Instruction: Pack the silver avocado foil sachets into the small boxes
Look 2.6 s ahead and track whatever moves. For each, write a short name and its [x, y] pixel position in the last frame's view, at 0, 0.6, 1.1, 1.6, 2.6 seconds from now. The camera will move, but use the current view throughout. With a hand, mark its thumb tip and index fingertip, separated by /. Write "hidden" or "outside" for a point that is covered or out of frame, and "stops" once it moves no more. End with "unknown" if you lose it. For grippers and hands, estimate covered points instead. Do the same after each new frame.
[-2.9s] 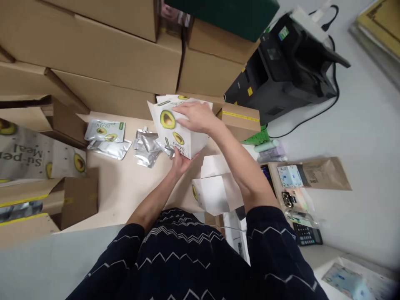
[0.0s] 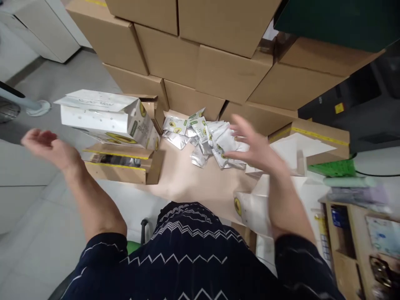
white avocado-print box: [109, 121] [145, 101] [200, 110] [188, 85] [225, 174]
left hand: [76, 135]/[73, 122] [103, 103]/[109, 101] [238, 90]/[221, 81] unknown
right hand: [226, 154]/[228, 120] [165, 125]/[156, 126] [212, 126]/[187, 124] [205, 110]/[186, 113] [240, 197]/[254, 187]

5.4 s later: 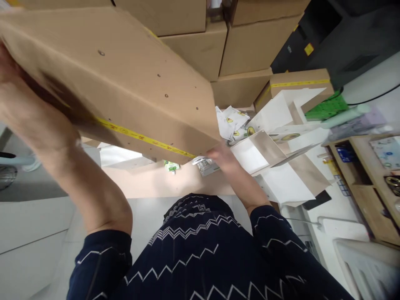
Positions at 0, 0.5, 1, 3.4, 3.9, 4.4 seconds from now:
brown carton with yellow tape: hidden [240, 91] [234, 110] stops
white avocado-print box: [120, 156] [120, 156] [122, 152] hidden [123, 175] [123, 175]
small plain brown cardboard box: [110, 128] [110, 128] [110, 128] [110, 128] [107, 134] [114, 158]

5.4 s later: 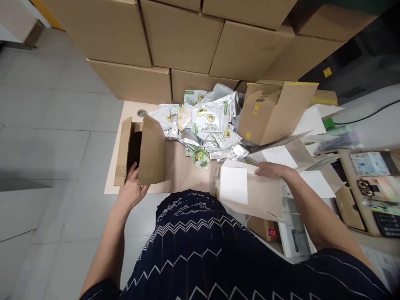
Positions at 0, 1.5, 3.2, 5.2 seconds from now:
white avocado-print box: [249, 188] [229, 183] stops
small plain brown cardboard box: [141, 152] [127, 155] [127, 156] [125, 153]
left hand: [147, 180]/[150, 170] [144, 183]/[148, 171] [132, 185]/[132, 185] [133, 183]/[136, 176]
right hand: [257, 174]/[257, 175] [138, 163]/[147, 162] [158, 127]/[159, 126] [125, 173]/[135, 176]

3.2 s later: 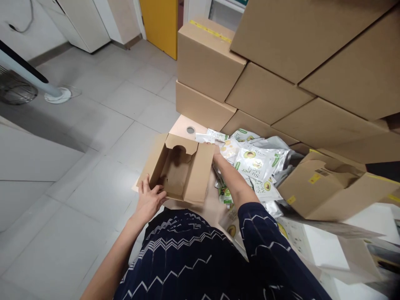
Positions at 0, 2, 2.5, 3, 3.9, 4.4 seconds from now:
left hand: [166, 196]/[166, 195] [168, 195]/[172, 188] [167, 195]/[170, 194] [164, 195]/[174, 192] stops
right hand: [205, 149]/[204, 147] [173, 187]/[178, 192] [210, 155]/[209, 150] unknown

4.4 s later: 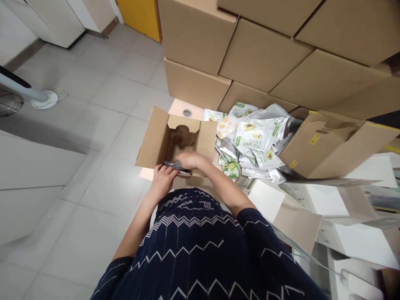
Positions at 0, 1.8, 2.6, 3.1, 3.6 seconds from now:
silver avocado foil sachet: [177, 167] [183, 174] hidden hidden hidden
silver avocado foil sachet: hidden hidden [174, 160] [177, 163] [181, 165]
left hand: [173, 175]/[179, 173] [172, 175]/[180, 172] [174, 175]/[180, 170] [176, 174]/[176, 163] [176, 173]/[177, 164]

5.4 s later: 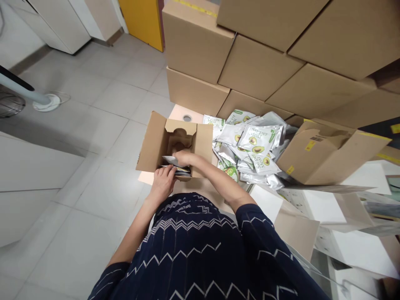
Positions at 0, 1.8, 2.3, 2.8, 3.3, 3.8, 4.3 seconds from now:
silver avocado foil sachet: [256, 138] [261, 132] [184, 138] [173, 156] [180, 164] stops
left hand: [175, 178]/[177, 168] [176, 177]/[176, 170] [176, 177]/[175, 171] [176, 178]/[176, 170] [178, 178]/[175, 160] [179, 177]/[178, 160] [178, 177]/[180, 162]
right hand: [176, 165]/[175, 162] [258, 140]/[261, 132] [198, 142]/[189, 136] [179, 157]/[176, 154] [178, 161]/[178, 163] [180, 162]/[180, 166] [231, 126]/[246, 120]

